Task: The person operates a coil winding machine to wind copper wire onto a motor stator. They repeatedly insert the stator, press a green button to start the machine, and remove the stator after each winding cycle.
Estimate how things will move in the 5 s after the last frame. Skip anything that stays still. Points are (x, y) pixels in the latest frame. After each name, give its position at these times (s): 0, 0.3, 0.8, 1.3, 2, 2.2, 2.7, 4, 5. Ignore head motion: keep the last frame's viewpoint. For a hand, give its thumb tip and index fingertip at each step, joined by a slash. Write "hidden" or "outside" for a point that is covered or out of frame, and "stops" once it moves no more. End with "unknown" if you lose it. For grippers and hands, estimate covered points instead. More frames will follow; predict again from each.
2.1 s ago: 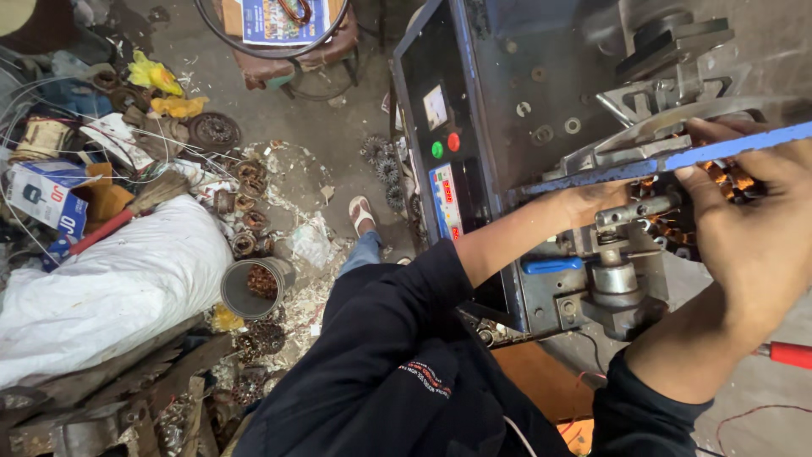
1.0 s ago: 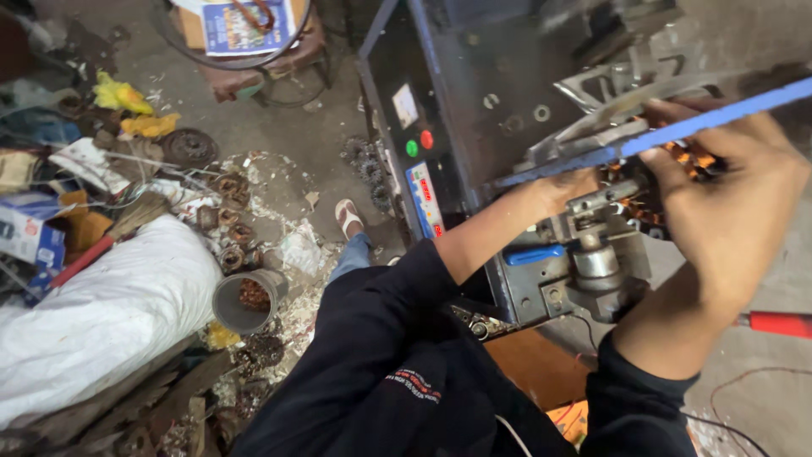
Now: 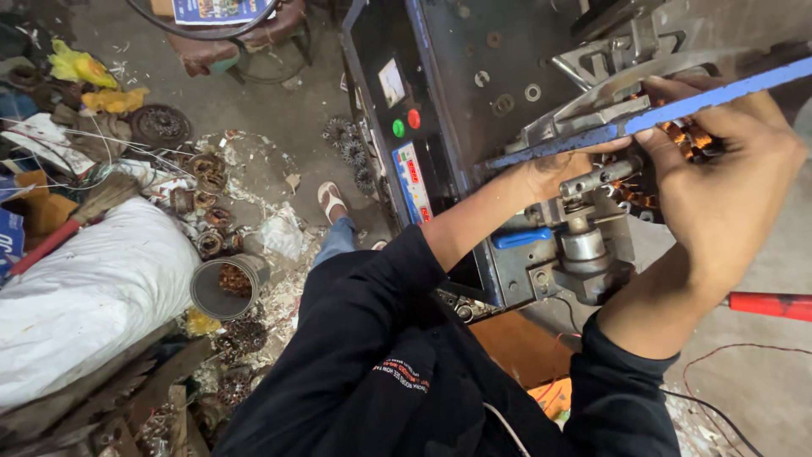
copper-wound motor stator on a shaft: (662, 165) (672, 159) (672, 162) (673, 162) (673, 163) (671, 163) (674, 167) (649, 142) (671, 107)
left hand: (602, 136)/(632, 112) (572, 114)/(625, 85) (590, 128)/(628, 103) (618, 148)/(631, 122) (603, 140)/(626, 111) (601, 136)/(629, 110) (622, 144)/(636, 113) outside (642, 149)/(628, 127)
right hand: (652, 147)/(661, 95) (650, 127)/(661, 82) (659, 134)/(672, 89) (658, 144)/(671, 95) (656, 145)/(669, 96) (657, 146)/(669, 96) (658, 136)/(676, 90) (643, 127)/(656, 90) (682, 90)/(708, 38)

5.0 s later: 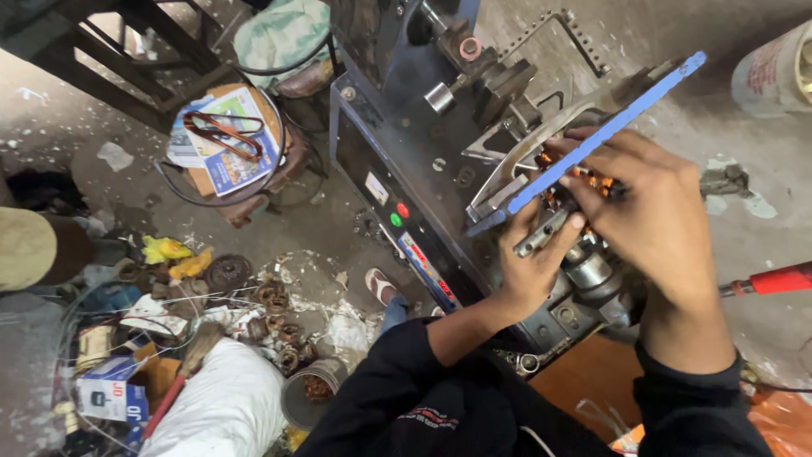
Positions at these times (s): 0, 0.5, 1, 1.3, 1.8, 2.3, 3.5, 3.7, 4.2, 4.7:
copper-wound motor stator on a shaft: (577, 188) (602, 190) (602, 196) (605, 195) (613, 192) (618, 197) (620, 193) (615, 192) (611, 187) (608, 185)
left hand: (579, 223)/(562, 202) (591, 227)/(582, 195) (580, 229)/(578, 193) (587, 230)/(586, 191) (587, 232)/(589, 186) (587, 229)/(589, 180) (590, 221)/(603, 175) (590, 222)/(602, 179) (588, 224)/(598, 186) (583, 223)/(592, 189)
right hand: (567, 184)/(560, 143) (593, 199)/(642, 163) (598, 195)/(637, 169) (602, 191)/(635, 168) (604, 191)/(690, 177) (612, 202)/(682, 196) (621, 199)/(673, 183) (616, 195)/(661, 177) (605, 190)/(660, 176) (604, 186)/(654, 179)

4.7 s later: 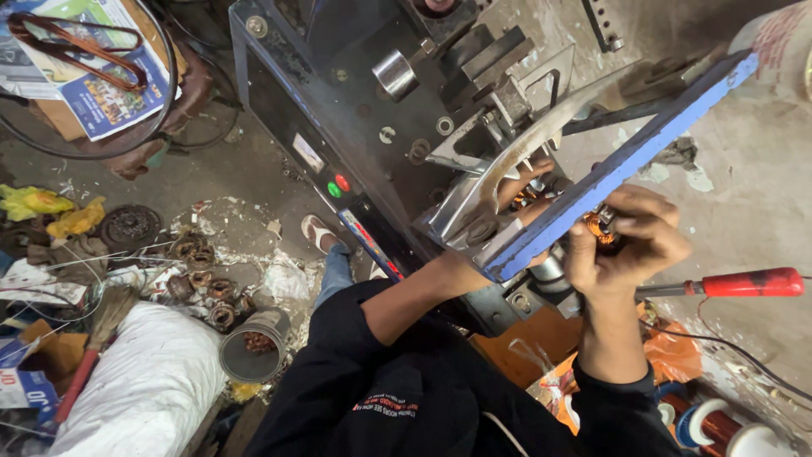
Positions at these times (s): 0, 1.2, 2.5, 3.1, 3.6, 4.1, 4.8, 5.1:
copper-wound motor stator on a shaft: (575, 213) (589, 264) (604, 182) (602, 193) hidden hidden (619, 161) (610, 151)
left hand: (543, 245)/(558, 216) (570, 290)/(603, 218) (522, 152)/(562, 121) (515, 181)/(544, 144) (435, 249)/(423, 230) (370, 221)/(356, 202) (530, 146)/(581, 104) (518, 132)/(562, 88)
right hand: (572, 216)/(625, 220) (599, 265)/(616, 264) (587, 179)/(582, 155) (596, 174)/(565, 149) unknown

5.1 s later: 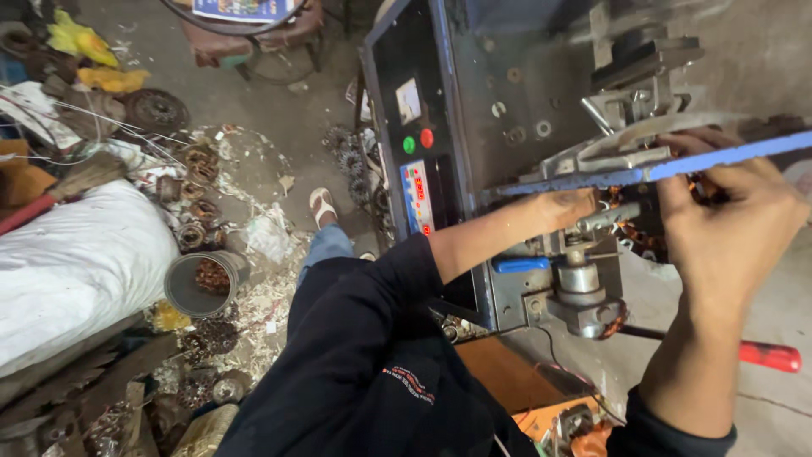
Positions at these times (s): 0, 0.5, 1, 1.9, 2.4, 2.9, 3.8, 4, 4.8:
copper-wound motor stator on a shaft: (660, 209) (660, 214) (662, 215) (679, 228) (667, 213) (657, 206) (657, 202) (654, 211) (655, 202)
left hand: (578, 176)/(623, 163) (569, 190)/(618, 165) (567, 195)/(610, 161) (601, 176)/(601, 178) (586, 187)/(623, 163) (589, 171)/(613, 167) (609, 177)/(631, 160) (579, 185)/(614, 162) (600, 164)/(628, 155)
right hand: (669, 169)/(674, 143) (673, 182)/(673, 149) (681, 185)/(670, 146) (694, 177)/(680, 158) (676, 174)/(677, 138) (675, 158)/(683, 130) (679, 155)/(687, 129) (681, 163)/(684, 139) (675, 157)/(683, 129)

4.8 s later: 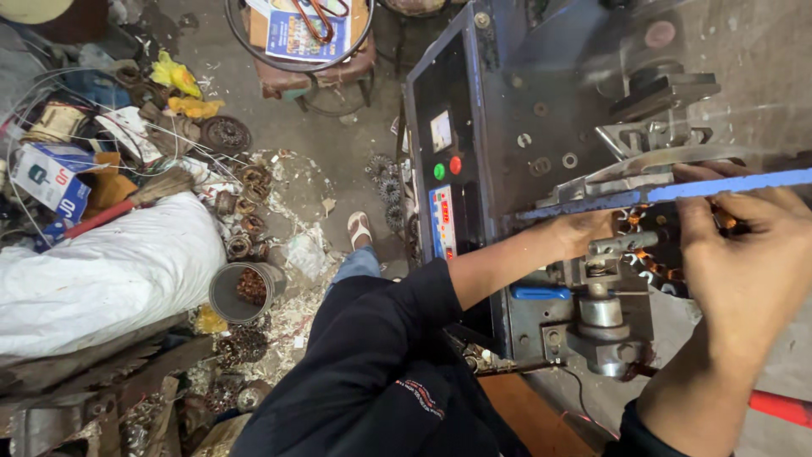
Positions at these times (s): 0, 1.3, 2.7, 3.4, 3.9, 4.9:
left hand: (625, 199)/(658, 192) (628, 200)/(650, 189) (605, 199)/(648, 187) (636, 192)/(658, 199) (623, 203)/(648, 198) (626, 203)/(666, 193)
right hand: (686, 188)/(693, 160) (678, 186)/(685, 156) (678, 191)/(687, 161) (674, 191)/(685, 160) (676, 194)/(685, 164) (686, 188)/(681, 172)

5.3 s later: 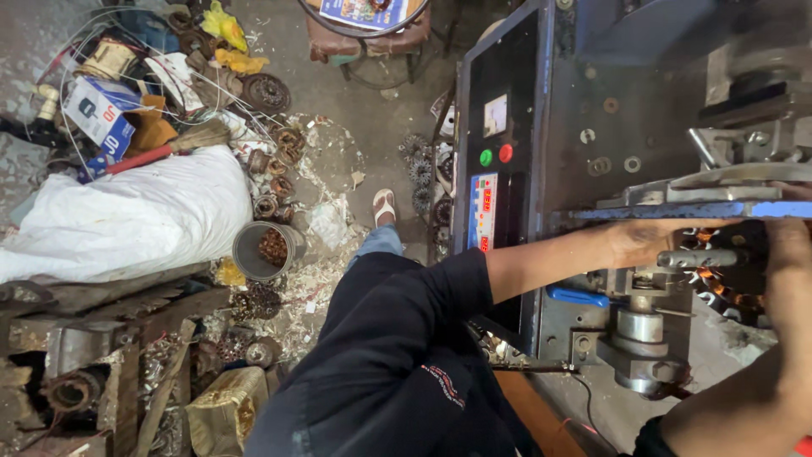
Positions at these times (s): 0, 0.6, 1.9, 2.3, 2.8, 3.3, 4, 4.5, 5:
copper-wound motor stator on a shaft: (749, 264) (745, 273) (753, 276) (752, 277) (752, 274) (757, 271) (755, 267) (758, 273) (757, 278)
rotating metal winder arm with counterweight: (785, 42) (785, 42) (785, 42) (785, 42) (785, 42) (785, 42) (732, 65) (737, 59) (737, 59)
left hand: (673, 243)/(746, 220) (721, 225)/(740, 225) (683, 229)/(737, 222) (665, 231)/(729, 217) (654, 256)/(675, 257) (568, 108)/(581, 108) (684, 86)/(690, 67) (634, 171)/(613, 111) (709, 273)/(707, 205)
right hand: (786, 213)/(781, 190) (781, 209)/(779, 192) (778, 232)/(782, 195) (780, 232)/(788, 192) (778, 228)/(788, 193) (762, 221)/(779, 196) (786, 219)/(807, 192) (787, 223)/outside (795, 227)/outside

